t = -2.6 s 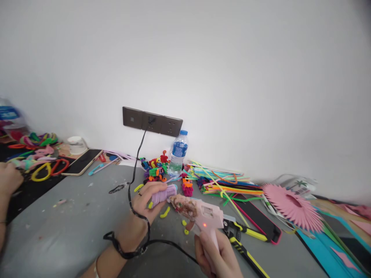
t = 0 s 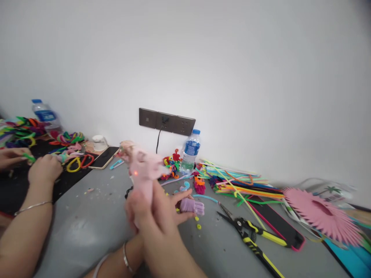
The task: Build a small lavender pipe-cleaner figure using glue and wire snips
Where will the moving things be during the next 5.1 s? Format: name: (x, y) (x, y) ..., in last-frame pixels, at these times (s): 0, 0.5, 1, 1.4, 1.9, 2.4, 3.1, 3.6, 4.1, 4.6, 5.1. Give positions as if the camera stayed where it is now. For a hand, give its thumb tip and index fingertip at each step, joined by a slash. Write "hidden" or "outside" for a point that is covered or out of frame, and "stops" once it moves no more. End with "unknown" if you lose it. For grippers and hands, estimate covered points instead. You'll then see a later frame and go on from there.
pink hot glue gun: (144, 170) (110, 194) (54, 155) stops
lavender pipe-cleaner figure: hidden hidden (183, 195) (183, 196) (186, 198) (187, 200) (187, 200) (185, 195) (195, 216) (188, 201) (190, 207)
black and yellow wire snips: (244, 228) (244, 228) (244, 228) (244, 228) (246, 230) (256, 238) (228, 225) (234, 225) (230, 226) (233, 226) (238, 230)
right hand: (130, 190)/(128, 176) (116, 210)/(122, 190) (164, 228)/(155, 216) (246, 228)/(243, 221) (254, 251)/(256, 254) (258, 246)/(245, 254) (225, 242)/(227, 253) (230, 241)/(234, 256) (227, 242)/(229, 256) (229, 241)/(226, 252) (232, 244)/(230, 254)

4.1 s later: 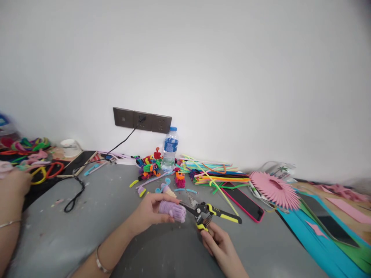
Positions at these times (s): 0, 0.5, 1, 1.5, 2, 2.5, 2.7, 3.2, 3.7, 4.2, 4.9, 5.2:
lavender pipe-cleaner figure: (172, 210) (166, 197) (169, 203) (170, 202) (171, 204) (171, 204) (171, 205) (171, 204) (170, 202) stops
left hand: (177, 222)/(178, 204) (170, 204)/(170, 190) (173, 208)/(173, 195) (171, 209)/(173, 195) (173, 211)/(175, 197) (175, 212)/(175, 198) (175, 212)/(176, 198) (172, 210)/(176, 197) (173, 208)/(175, 195) (173, 209)/(175, 196) (172, 206)/(174, 194) (170, 204)/(174, 194)
right hand: (202, 228)/(205, 240) (203, 227)/(203, 237) (207, 229)/(206, 239) (198, 234)/(209, 246) (199, 234)/(210, 245) (198, 234)/(211, 246) (199, 233)/(209, 246) (199, 234)/(203, 244) (199, 232)/(203, 242) (198, 233)/(200, 242) (198, 234)/(195, 240) (197, 235)/(194, 243)

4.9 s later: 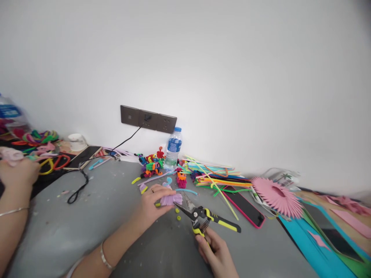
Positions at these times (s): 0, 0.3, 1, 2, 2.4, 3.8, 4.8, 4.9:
right hand: (197, 233)/(194, 240) (196, 234)/(193, 242) (195, 237)/(191, 247) unknown

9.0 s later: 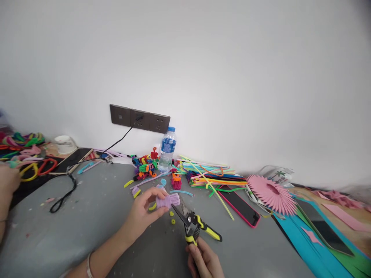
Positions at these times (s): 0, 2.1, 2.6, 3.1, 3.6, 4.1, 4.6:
right hand: (191, 242)/(185, 253) (187, 243)/(183, 249) (189, 243)/(184, 252) (188, 245)/(186, 254) (187, 244)/(186, 257) (189, 244)/(189, 260) (189, 244)/(188, 257)

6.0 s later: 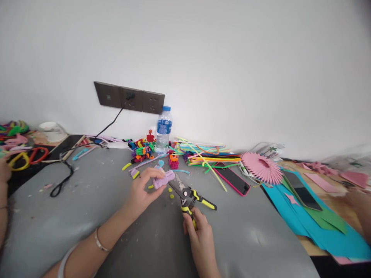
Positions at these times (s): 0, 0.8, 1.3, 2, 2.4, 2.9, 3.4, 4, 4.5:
black and yellow wire snips: (187, 196) (187, 196) (188, 196) (188, 197) (189, 198) (194, 204) stops
left hand: (163, 183)/(163, 179) (165, 183)/(163, 178) (163, 181)/(160, 176) (169, 186)/(165, 177) (170, 189)/(164, 180) (170, 192)/(165, 181) stops
right hand: (184, 212)/(185, 222) (185, 212)/(185, 222) (186, 213)/(184, 218) (185, 214)/(184, 217) (185, 213)/(184, 224) (188, 217)/(186, 210) (189, 213)/(186, 209) (186, 212)/(185, 210) (185, 214)/(186, 213)

